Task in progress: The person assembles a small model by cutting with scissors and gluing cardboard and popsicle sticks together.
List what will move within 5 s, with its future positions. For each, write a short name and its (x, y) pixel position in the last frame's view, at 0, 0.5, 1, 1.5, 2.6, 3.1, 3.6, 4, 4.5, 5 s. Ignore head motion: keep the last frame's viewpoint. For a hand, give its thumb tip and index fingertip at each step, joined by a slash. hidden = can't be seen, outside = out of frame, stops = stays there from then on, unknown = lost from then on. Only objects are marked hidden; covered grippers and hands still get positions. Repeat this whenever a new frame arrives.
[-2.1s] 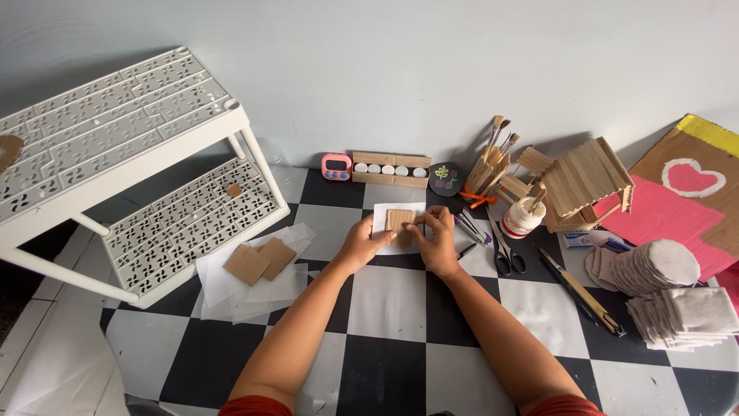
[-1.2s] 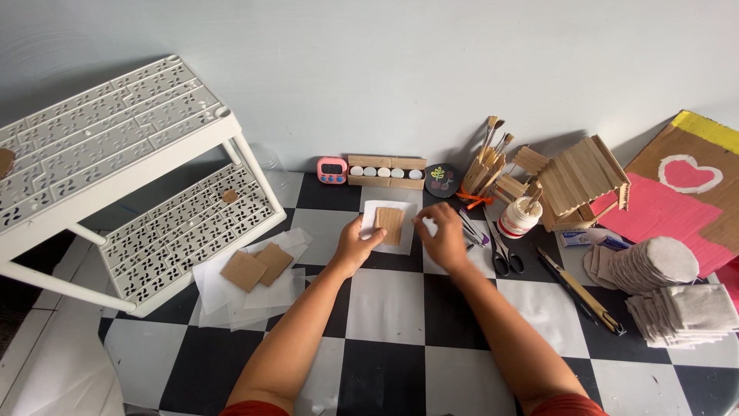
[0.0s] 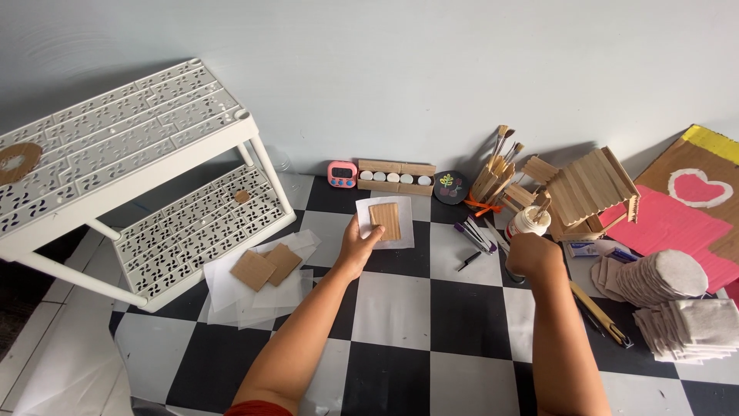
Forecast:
translucent white square sheet: (386, 223) (387, 223) (374, 217) (379, 220) (381, 221) (378, 220) stops
black-handled scissors: (506, 248) (470, 230) (442, 238) (427, 241) (433, 247) (435, 248) (418, 260) stops
left hand: (386, 230)/(376, 214) (382, 226)/(371, 211) (372, 218)/(360, 208) (379, 221)/(366, 210) (379, 224)/(368, 213) (377, 223)/(366, 212) (370, 218)/(357, 213) (375, 219)/(361, 215) stops
right hand: (521, 262)/(517, 255) (489, 246)/(479, 230) (443, 247)/(437, 239) (428, 256)/(421, 249) (433, 259)/(424, 248) (434, 258)/(426, 251) (422, 280)/(417, 267) (419, 279)/(414, 265) (422, 280)/(415, 264) (425, 276)/(416, 262)

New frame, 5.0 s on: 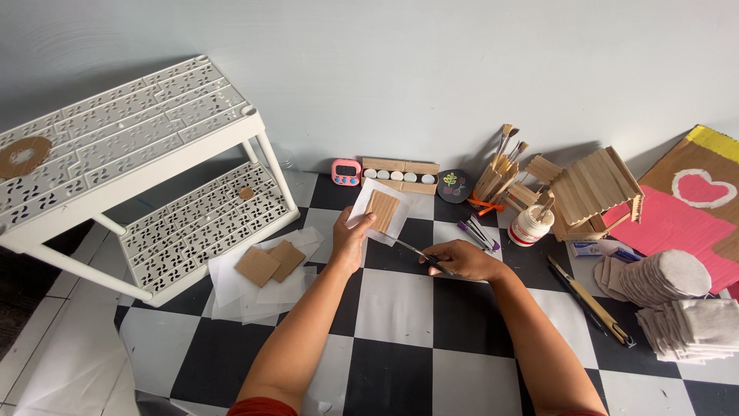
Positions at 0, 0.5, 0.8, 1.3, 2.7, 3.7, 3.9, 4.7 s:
small cardboard square with blue print on one side: (381, 210) (372, 209) (372, 212) (401, 227) (365, 205) (370, 206) (370, 207) (361, 201)
translucent white square sheet: (379, 211) (371, 211) (372, 215) (402, 227) (366, 207) (372, 206) (372, 207) (361, 201)
black-handled scissors: (421, 254) (434, 247) (430, 238) (449, 220) (412, 237) stops
left hand: (379, 213)/(366, 211) (375, 215)/(358, 203) (377, 215)/(361, 210) (410, 235)/(394, 219) (369, 215)/(353, 203) (375, 214)/(360, 202) (375, 214)/(360, 203) (356, 205)/(345, 201)
right hand: (427, 270)/(418, 256) (434, 257)/(429, 254) (430, 251)/(424, 248) (420, 235)/(430, 219) (412, 253)/(408, 246) (417, 255)/(410, 243) (417, 254)/(411, 242) (416, 258)/(411, 249)

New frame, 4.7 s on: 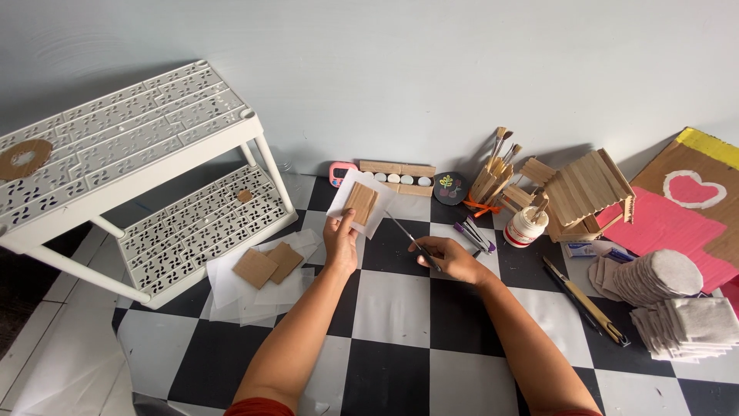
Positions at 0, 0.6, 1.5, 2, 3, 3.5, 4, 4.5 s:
small cardboard square with blue print on one side: (360, 203) (376, 207) (375, 207) (364, 206) (408, 236) (417, 227) (405, 230) (402, 228)
translucent white square sheet: (360, 203) (376, 208) (375, 208) (363, 207) (407, 236) (402, 230) stops
left hand: (355, 207)/(345, 203) (368, 216)/(359, 210) (367, 215)/(357, 209) (360, 211)/(348, 207) (401, 235)/(395, 224) (378, 223)/(386, 227) (392, 226)/(393, 225) (397, 232)/(395, 230)
right hand: (415, 259)/(410, 251) (414, 267)/(408, 258) (417, 269)/(408, 256) (429, 266)/(417, 247) (417, 240)/(425, 227) (429, 229)/(431, 220) (423, 241)/(420, 233) (430, 230)/(429, 215)

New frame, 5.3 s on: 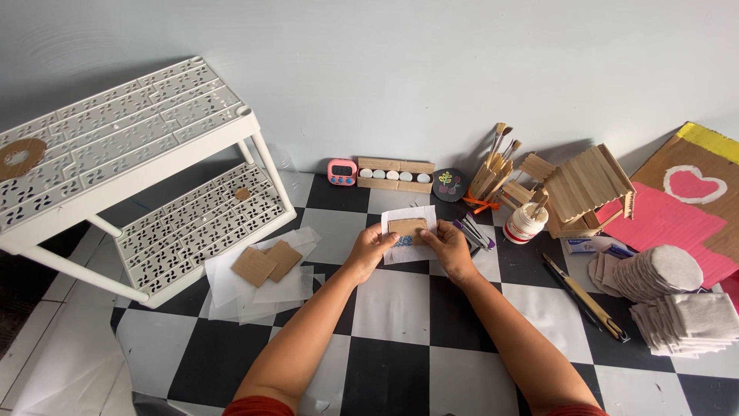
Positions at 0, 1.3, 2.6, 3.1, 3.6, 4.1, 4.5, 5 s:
left hand: (399, 235)/(400, 233) (395, 237)/(394, 230) (408, 242)/(400, 223) (413, 252)/(393, 213) (380, 216)/(391, 218) (396, 242)/(394, 234) (390, 242)/(390, 229) (390, 245)/(392, 236)
right hand: (420, 231)/(421, 231) (418, 237)/(418, 236) (418, 238)/(420, 232) (416, 234)/(419, 232) (419, 232)/(423, 228) (415, 239)/(420, 237) (408, 241)/(427, 219) (416, 242)/(416, 240)

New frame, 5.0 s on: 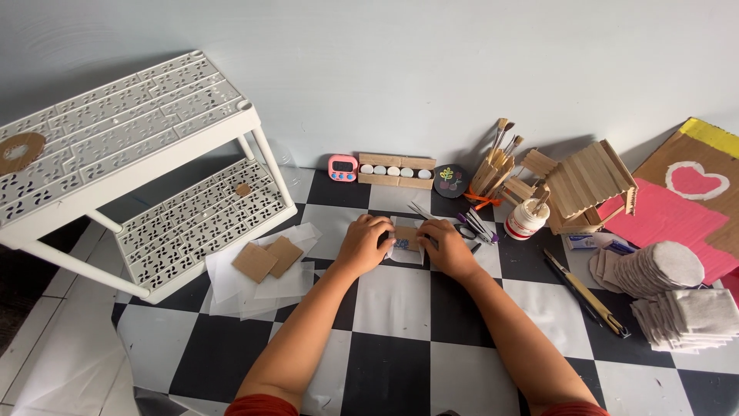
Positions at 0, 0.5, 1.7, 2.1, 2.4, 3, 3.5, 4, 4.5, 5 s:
left hand: (392, 242)/(393, 233) (391, 243)/(392, 234) (388, 240)/(391, 235) (390, 246)/(390, 236) (389, 247)/(391, 238) (389, 248)/(391, 242) (388, 250)/(390, 243) (378, 252)/(389, 242) (389, 252)/(386, 245) (375, 242)/(388, 241)
right hand: (418, 239)/(418, 237) (420, 246)/(418, 235) (426, 246)/(425, 238) (428, 250)/(426, 241) (428, 257)/(422, 244) (426, 261)/(425, 248) (420, 260)/(420, 249) (419, 242)/(419, 238) (414, 261)/(423, 247) (428, 238)/(422, 238)

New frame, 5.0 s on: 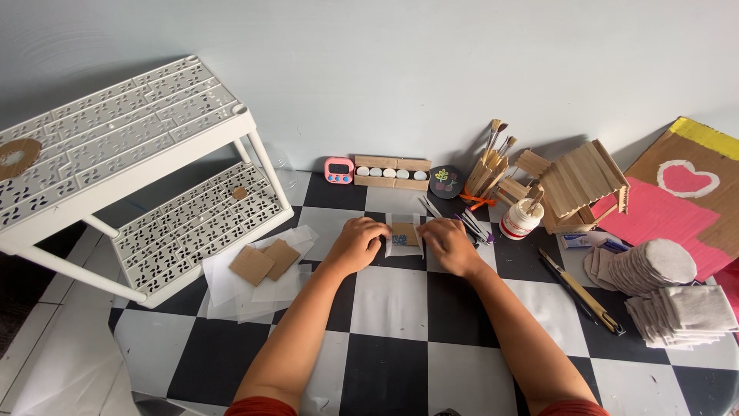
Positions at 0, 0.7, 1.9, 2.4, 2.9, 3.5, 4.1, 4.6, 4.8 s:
small cardboard square with blue print on one side: (404, 235) (399, 233) (393, 228) (398, 225) (406, 218) (412, 215) (406, 218) (392, 210) (388, 204)
translucent white square sheet: (404, 235) (399, 234) (395, 225) (401, 224) (406, 219) (411, 218) (406, 219) (392, 211) (388, 205)
left hand: (375, 241)/(388, 240) (385, 235)/(387, 233) (402, 248)/(391, 212) (406, 248)/(397, 209) (404, 241)/(386, 202) (398, 236)/(387, 210) (404, 236)/(396, 225) (394, 228)/(385, 223) (391, 223)/(382, 219)
right hand: (428, 237)/(422, 237) (417, 243)/(415, 242) (410, 242)/(406, 240) (417, 231)/(418, 225) (425, 230)/(429, 223) (426, 232)/(430, 222) (422, 234)/(426, 224) (462, 211)/(463, 209) (463, 224)/(479, 226)

